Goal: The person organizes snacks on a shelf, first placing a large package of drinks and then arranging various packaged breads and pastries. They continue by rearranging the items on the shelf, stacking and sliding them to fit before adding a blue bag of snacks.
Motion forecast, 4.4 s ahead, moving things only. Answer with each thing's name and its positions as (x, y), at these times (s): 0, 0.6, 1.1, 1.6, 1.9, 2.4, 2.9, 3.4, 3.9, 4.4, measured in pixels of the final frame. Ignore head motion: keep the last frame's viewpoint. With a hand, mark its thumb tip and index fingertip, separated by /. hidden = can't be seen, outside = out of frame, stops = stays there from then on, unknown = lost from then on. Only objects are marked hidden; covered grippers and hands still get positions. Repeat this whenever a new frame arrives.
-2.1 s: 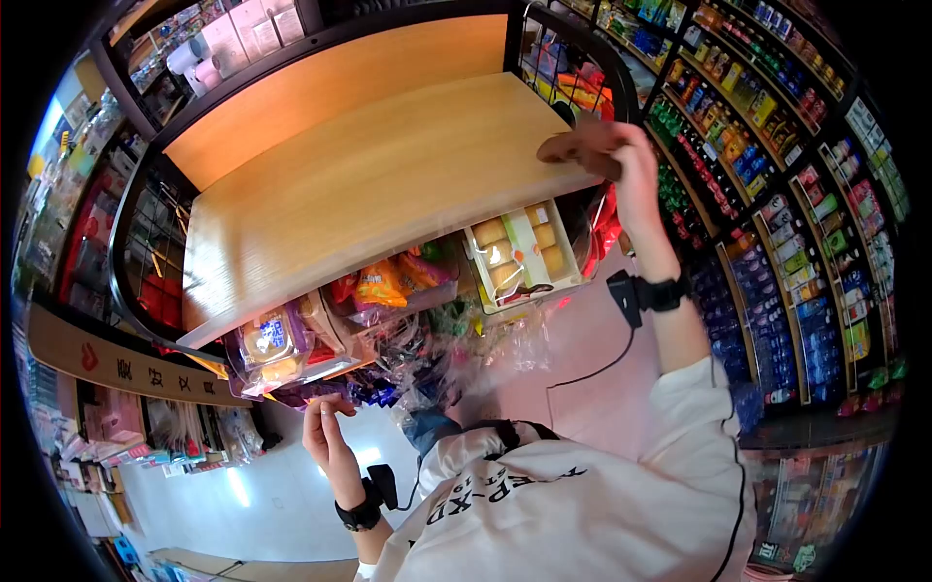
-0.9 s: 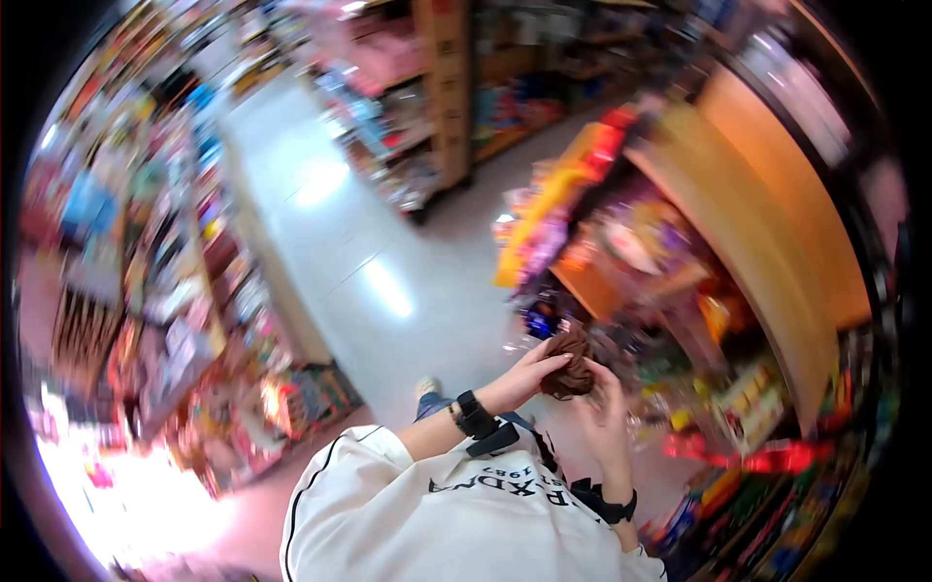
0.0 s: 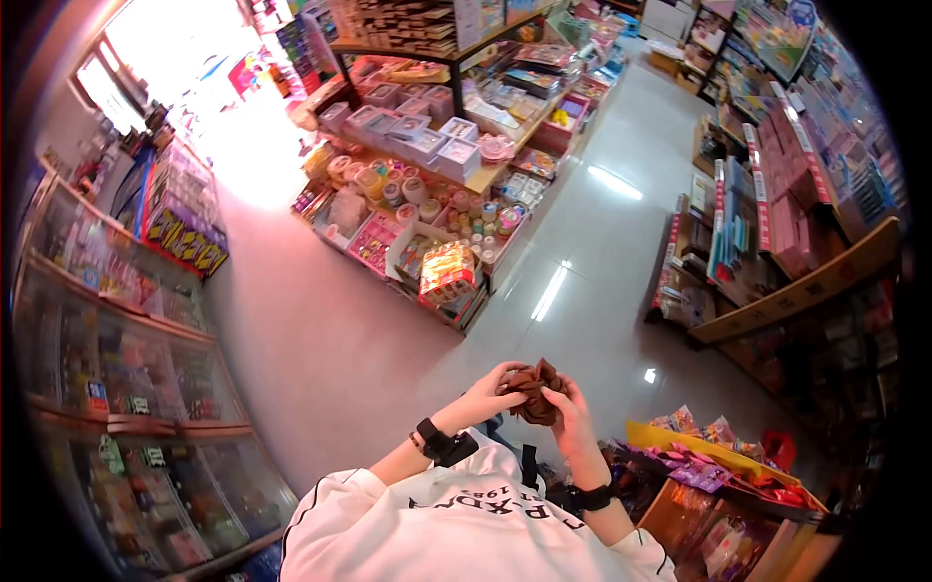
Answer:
brown cloth: (533, 391) (482, 259) (457, 154) (460, 157) (460, 157) (460, 157) (460, 157) hidden hidden hidden
large orange snack pack with gold tied top: (447, 271) (447, 271) (447, 271) (447, 271) (449, 275) (449, 276) (437, 283) (601, 317) (709, 581) outside
left hand: (525, 397)/(529, 366) (470, 258)/(477, 248) (448, 148)/(450, 149) (418, 220)/(417, 224) (424, 276)/(436, 288) (425, 280)/(430, 290) (408, 283)/(416, 292) (572, 284)/(580, 288) (729, 541)/(756, 530) outside
right hand: (550, 389)/(549, 374) (557, 335)/(556, 329) (543, 276)/(543, 277) (543, 281)/(539, 285) (540, 287)/(538, 292) (551, 322)/(548, 324) (551, 320)/(551, 321) (602, 451)/(613, 437) outside outside

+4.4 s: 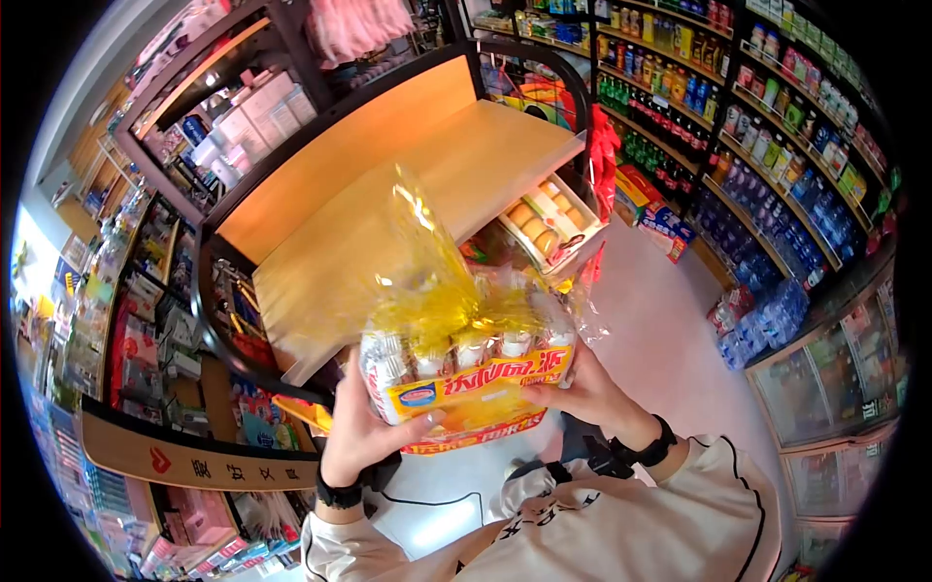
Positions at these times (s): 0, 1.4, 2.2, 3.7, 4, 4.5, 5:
large orange snack pack with gold tied top: (469, 375) (444, 92) stops
green and cream pack of round cakes: (550, 220) (550, 220) (549, 219) (490, 91) (471, 93) (478, 69) (478, 69)
yellow cheesecake packet: hidden hidden hidden (546, 198) (546, 198) (546, 198) (526, 222)
left hand: (436, 416)/(396, 346) (445, 93)/(408, 103) (555, 272)/(526, 233) (498, 120)/(454, 82) (478, 125)/(430, 109) (493, 117)/(468, 96) (567, 290)/(566, 270)
right hand: (521, 395)/(526, 310) (642, 233)/(632, 227) (561, 203)/(555, 204) (522, 100)/(522, 74) (511, 150)/(496, 116) (592, 151)/(585, 152) (529, 196)/(533, 203)

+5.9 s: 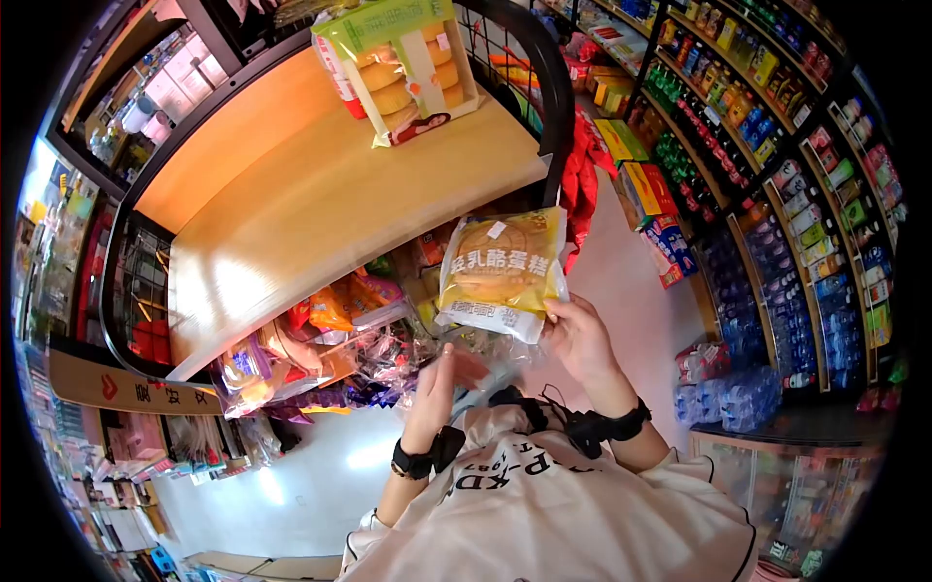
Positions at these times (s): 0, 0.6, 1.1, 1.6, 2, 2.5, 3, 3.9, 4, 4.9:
yellow cheesecake packet: (501, 271) (533, 351) (504, 310) (455, 85) (417, 130) (432, 116) (443, 111) stops
clear packet of square bread: hidden hidden (424, 131) (384, 114) (350, 108) (417, 62) (409, 80) (395, 112) stops
pumpkin bread packet with blue and orange trim: hidden (458, 238) (458, 238) (458, 238) (458, 238) (458, 238) (458, 238) (445, 240) (446, 238) (461, 262)
left hand: (451, 348)/(478, 359) (493, 368)/(530, 350) (392, 228)/(346, 142) (386, 134)/(374, 121) (404, 182)/(355, 107) (435, 161)/(395, 104) (423, 185)/(405, 143) (480, 351)/(475, 323) (479, 348)/(474, 321) (472, 341)/(464, 313)
right hand: (556, 300)/(549, 304) (633, 392)/(611, 369) (633, 214)/(598, 212) (555, 17)/(526, 31) (459, 97)/(483, 65) (493, 146)/(514, 80) (560, 238)/(548, 234) (434, 209)/(439, 196) (437, 204)/(441, 196) (517, 252)/(499, 231)

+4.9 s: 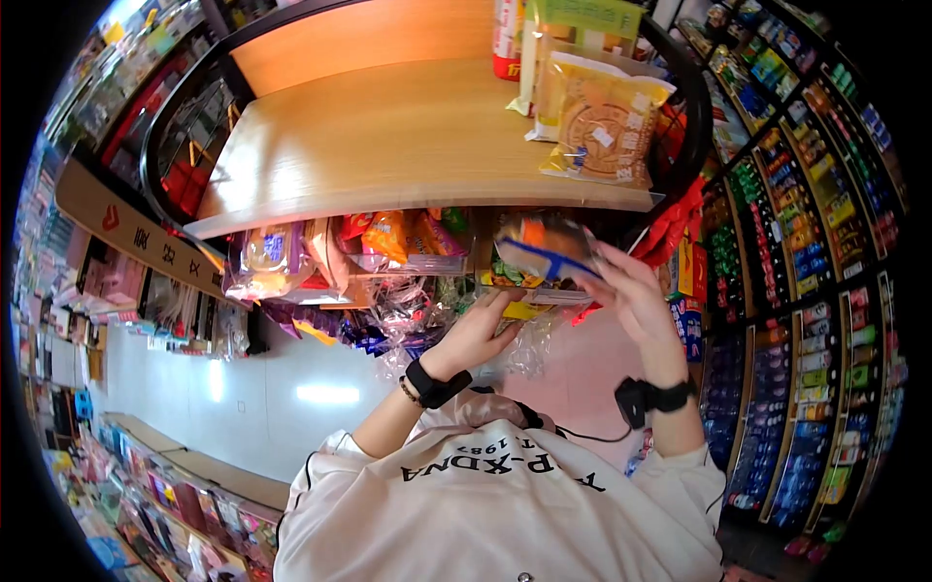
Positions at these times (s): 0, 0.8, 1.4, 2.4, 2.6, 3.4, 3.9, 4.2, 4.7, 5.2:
pumpkin bread packet with blue and orange trim: (548, 249) (442, 294) (349, 173) (428, 40) stops
purple taro cake packet: (271, 250) (271, 250) (271, 250) (271, 250) (271, 250) (271, 250) (264, 252) (270, 296) (249, 330) (249, 357)
left hand: (519, 325)/(522, 296) (375, 322)/(404, 275) (319, 236)/(306, 202) (240, 295)/(241, 293) (241, 288)/(242, 284) (229, 289)/(220, 280) (227, 301)/(227, 289) (218, 300)/(223, 294) (222, 332)/(226, 300) (240, 370)/(233, 329)
right hand: (605, 263)/(591, 238) (556, 262)/(491, 225) (374, 213)/(355, 93) (444, 41)/(435, 2) (415, 23)/outside (297, 271)/(291, 282) (272, 260)/(276, 282) (283, 303)/(289, 329) (250, 357)/(265, 359) (220, 367)/(232, 330)

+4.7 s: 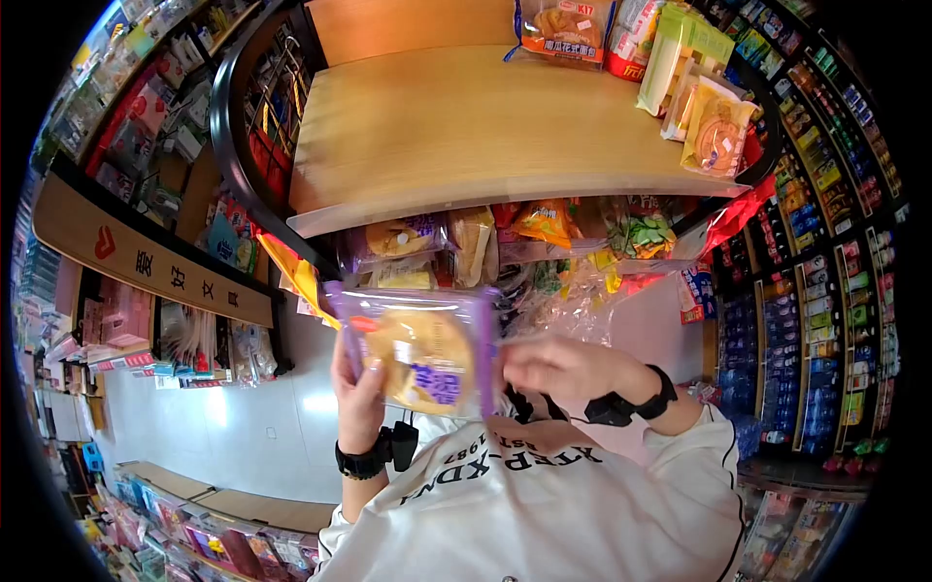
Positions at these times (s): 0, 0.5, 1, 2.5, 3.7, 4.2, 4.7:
purple taro cake packet: (417, 349) (439, 384) (498, 365) (532, 352) (544, 346) (511, 377) (549, 197)
purple taro cake packet: (400, 237) (400, 237) (406, 237) (390, 254) (417, 287) (479, 429) (505, 190)
left hand: (377, 361)/(356, 317) (420, 404)/(394, 354) (374, 266)/(368, 252) (343, 320)/(352, 304) (355, 325)/(363, 307) (412, 419)/(418, 403) (378, 301)/(366, 265)
right hand: (504, 379)/(483, 378) (467, 408)/(437, 354) (519, 375)/(516, 334) (545, 347)/(529, 314) (558, 312)/(534, 294) (507, 346)/(471, 349) (572, 210)/(556, 96)

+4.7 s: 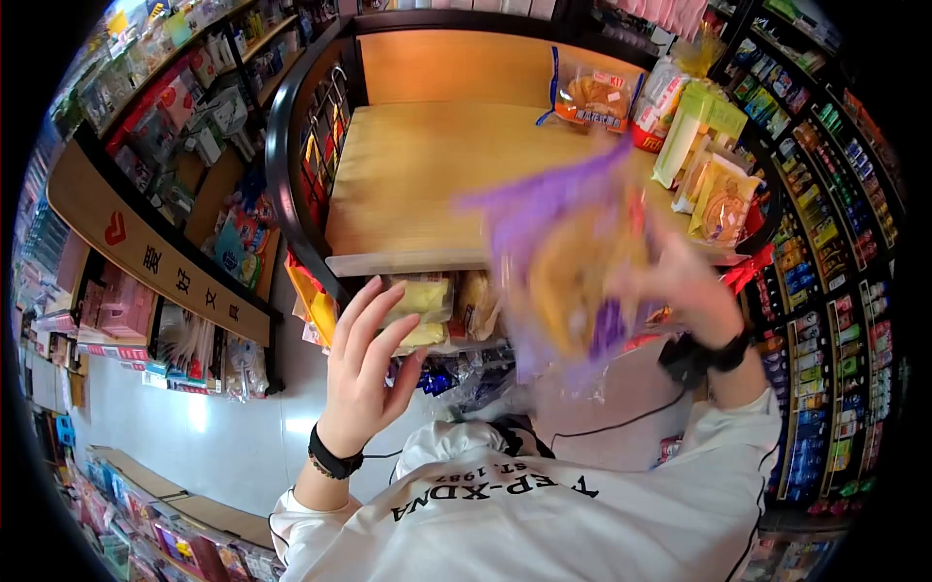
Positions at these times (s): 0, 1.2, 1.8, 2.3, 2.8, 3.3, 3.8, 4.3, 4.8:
purple taro cake packet: (575, 269) (502, 89) (502, 89) (502, 89) (502, 89) (502, 89) hidden hidden hidden
purple taro cake packet: (532, 255) (488, 54) (488, 54) (488, 54) (488, 54) (488, 54) hidden hidden hidden
purple taro cake packet: hidden hidden hidden (491, 354) (419, 333) (464, 360) (505, 96) (495, 93) (505, 98)
clear plastic bin of pastries: (440, 311) (440, 311) (465, 323) (481, 387) (460, 388) (473, 399) (454, 362) (464, 351) (469, 340)
left hand: (414, 349)/(413, 317) (473, 354)/(454, 335) (482, 349)/(455, 335) (496, 428)/(474, 427) (487, 437)/(471, 438) (494, 428)/(472, 433) (485, 415)/(463, 415) (480, 400)/(459, 401) (477, 399)/(457, 398)
right hand: (602, 290)/(594, 180) (524, 123)/(506, 55) (596, 365)/(583, 301) (587, 396)/(566, 370) (442, 353)/(439, 321) (498, 343)/(475, 298) (528, 84)/(520, 66) (509, 121)/(507, 55) (509, 101)/(513, 49)

